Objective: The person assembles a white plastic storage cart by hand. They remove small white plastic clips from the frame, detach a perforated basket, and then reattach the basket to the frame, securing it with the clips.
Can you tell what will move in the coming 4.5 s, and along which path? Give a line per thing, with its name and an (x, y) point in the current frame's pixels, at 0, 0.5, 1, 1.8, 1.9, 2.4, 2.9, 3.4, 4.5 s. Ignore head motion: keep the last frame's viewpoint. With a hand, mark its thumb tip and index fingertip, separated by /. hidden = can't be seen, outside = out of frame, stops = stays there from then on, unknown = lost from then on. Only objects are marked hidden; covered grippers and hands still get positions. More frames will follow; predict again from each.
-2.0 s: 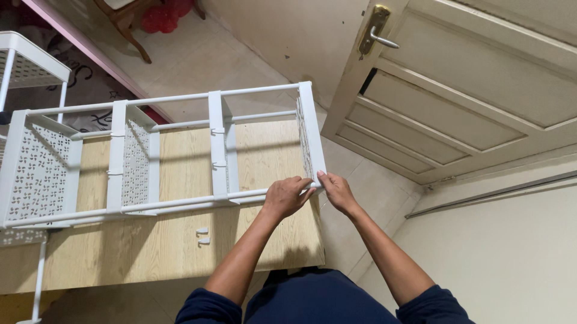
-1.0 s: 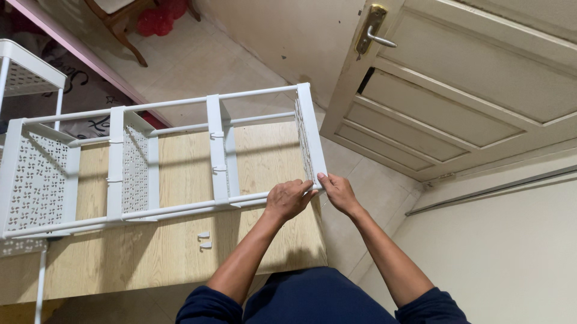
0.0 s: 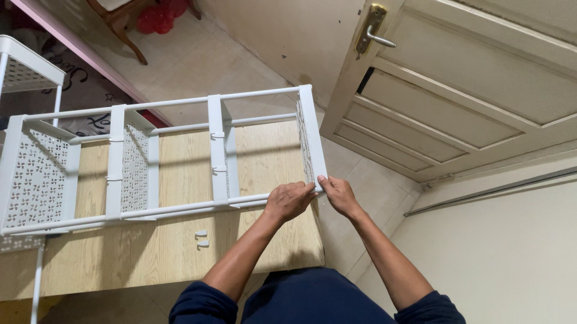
right hand: (321, 176)/(322, 188) (321, 177)/(319, 185) (318, 179)/(318, 186) (314, 179)/(314, 176) (315, 179)/(314, 177) (314, 180)/(320, 166) (312, 179)/(318, 161) (315, 177)/(320, 184) (323, 170)/(324, 182)

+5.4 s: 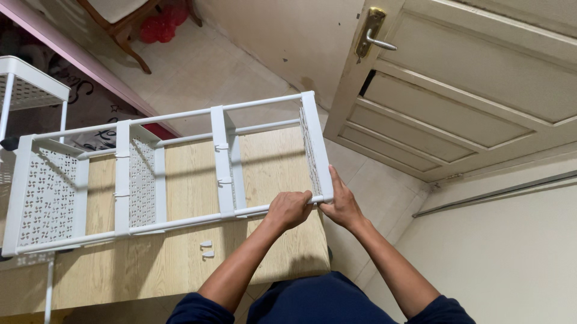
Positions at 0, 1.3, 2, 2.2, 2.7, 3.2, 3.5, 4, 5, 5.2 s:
left hand: (310, 203)/(305, 202) (312, 204)/(307, 200) (313, 206)/(310, 204) (313, 207)/(310, 204) (316, 209)/(309, 207) (315, 206)/(312, 204) (315, 205)/(313, 204) (319, 208)/(313, 204) (293, 207)/(284, 204) (276, 208)/(261, 202)
right hand: (320, 202)/(333, 163) (318, 199)/(332, 168) (322, 199)/(326, 172) (317, 199)/(325, 172) (318, 199)/(327, 173) (326, 201)/(329, 171) (326, 200)/(330, 171) (326, 203)/(330, 171) (326, 203)/(328, 204) (328, 200)/(329, 200)

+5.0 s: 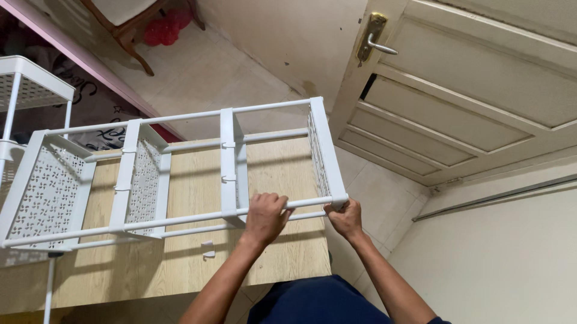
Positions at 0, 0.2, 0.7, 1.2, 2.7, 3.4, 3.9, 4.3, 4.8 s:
white four-tier plastic storage cart: (183, 171) (183, 172) (178, 170) (170, 168) (153, 152) (156, 154) (158, 150) stops
left hand: (294, 209)/(285, 205) (278, 209)/(262, 203) (280, 182)/(257, 184) (274, 164)/(254, 162) (217, 157)/(205, 120) (240, 141)/(225, 124) (327, 165)/(314, 162) stops
right hand: (327, 205)/(329, 206) (330, 202)/(330, 202) (333, 179)/(342, 173) (334, 177)/(342, 171) (322, 127)/(325, 124) (331, 134)/(324, 140) (325, 137)/(325, 146) (324, 145)/(331, 138) (325, 144)/(329, 129)

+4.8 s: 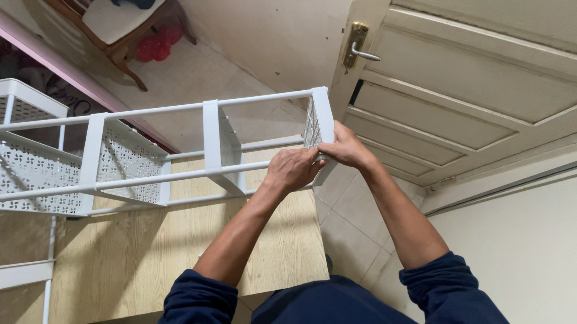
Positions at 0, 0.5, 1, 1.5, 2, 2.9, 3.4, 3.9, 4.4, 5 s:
right hand: (321, 145)/(324, 131) (322, 145)/(322, 127) (320, 147)/(333, 140) (320, 149)/(333, 138) (320, 147)/(333, 134) (323, 146)/(331, 134) (323, 145)/(330, 133) (334, 167)/(335, 147) (325, 159)/(338, 129) (330, 165)/(340, 129)

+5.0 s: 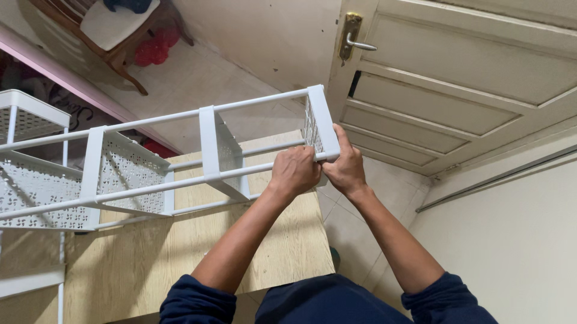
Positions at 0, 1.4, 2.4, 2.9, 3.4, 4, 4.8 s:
left hand: (315, 162)/(307, 162) (330, 172)/(314, 158) (330, 172)/(317, 161) (331, 174)/(316, 165) (321, 166)/(305, 168) (327, 165)/(304, 171) (330, 160)/(312, 168)

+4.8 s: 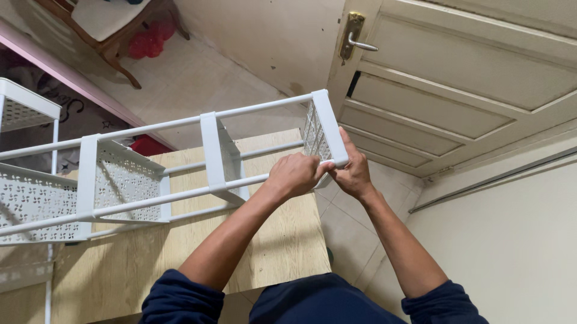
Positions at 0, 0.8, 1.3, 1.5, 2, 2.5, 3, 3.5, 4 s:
white four-tier plastic storage cart: (162, 166) (161, 165) (163, 165) (161, 166) (162, 167) (165, 174) (167, 173) (167, 170) (174, 177)
left hand: (332, 165)/(314, 172) (329, 171)/(306, 179) (324, 172)/(305, 173) (310, 180)/(296, 175) (279, 183)/(250, 190) (272, 160)/(242, 166) (235, 157)/(227, 135) (233, 201)/(225, 178) (234, 190)/(226, 164)
right hand: (320, 163)/(341, 127) (328, 160)/(342, 125) (322, 165)/(344, 134) (319, 175)/(333, 157) (323, 177)/(332, 166) (319, 179)/(330, 172) (323, 174)/(330, 170) (322, 175)/(329, 168) (323, 161)/(332, 160)

